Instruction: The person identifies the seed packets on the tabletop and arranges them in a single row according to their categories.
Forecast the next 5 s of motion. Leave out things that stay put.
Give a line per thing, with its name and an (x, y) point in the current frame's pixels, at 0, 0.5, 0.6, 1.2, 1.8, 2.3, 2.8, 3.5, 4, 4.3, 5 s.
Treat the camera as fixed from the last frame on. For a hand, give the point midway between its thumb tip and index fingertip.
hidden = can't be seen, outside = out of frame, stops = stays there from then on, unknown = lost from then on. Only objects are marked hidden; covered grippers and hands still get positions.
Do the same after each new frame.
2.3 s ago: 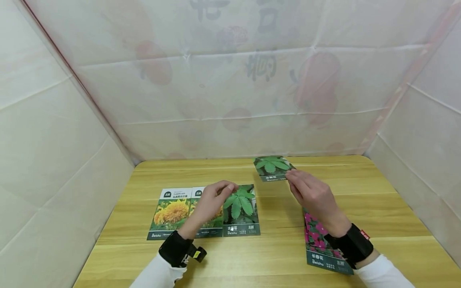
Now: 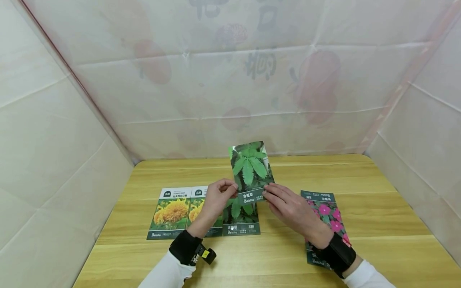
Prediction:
green mimosa leaf seed packet: (251, 171) (256, 180) (258, 182) (262, 189) (276, 196) (276, 204) stops
pink periwinkle seed packet: (323, 218) (323, 218) (323, 218) (323, 218) (323, 218) (323, 218) (323, 218) (321, 217) (323, 215) (334, 202) (344, 191)
pink periwinkle seed packet: (327, 245) (327, 245) (327, 245) (327, 245) (327, 245) (327, 245) (327, 245) (328, 242) (331, 240) (340, 224) (348, 207)
left hand: (234, 187) (236, 195) (238, 197) (242, 202) (228, 196) (222, 197) (220, 198) (215, 197) (217, 197) (216, 197) (214, 199)
right hand: (263, 200) (277, 186) (279, 184) (280, 186) (291, 191) (290, 199) (289, 200) (319, 202) (328, 217) (339, 202) (351, 190)

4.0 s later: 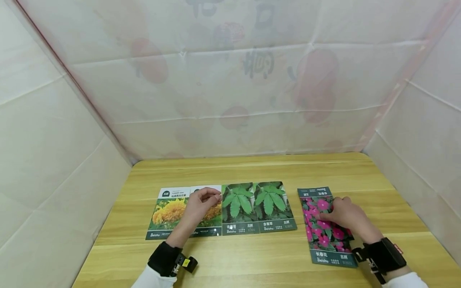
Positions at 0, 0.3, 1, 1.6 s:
pink periwinkle seed packet: (322, 214) (332, 202) (343, 190) hidden
pink periwinkle seed packet: (329, 239) (338, 223) (346, 206) (347, 207)
right hand: (326, 216) (337, 202) (349, 189) unknown

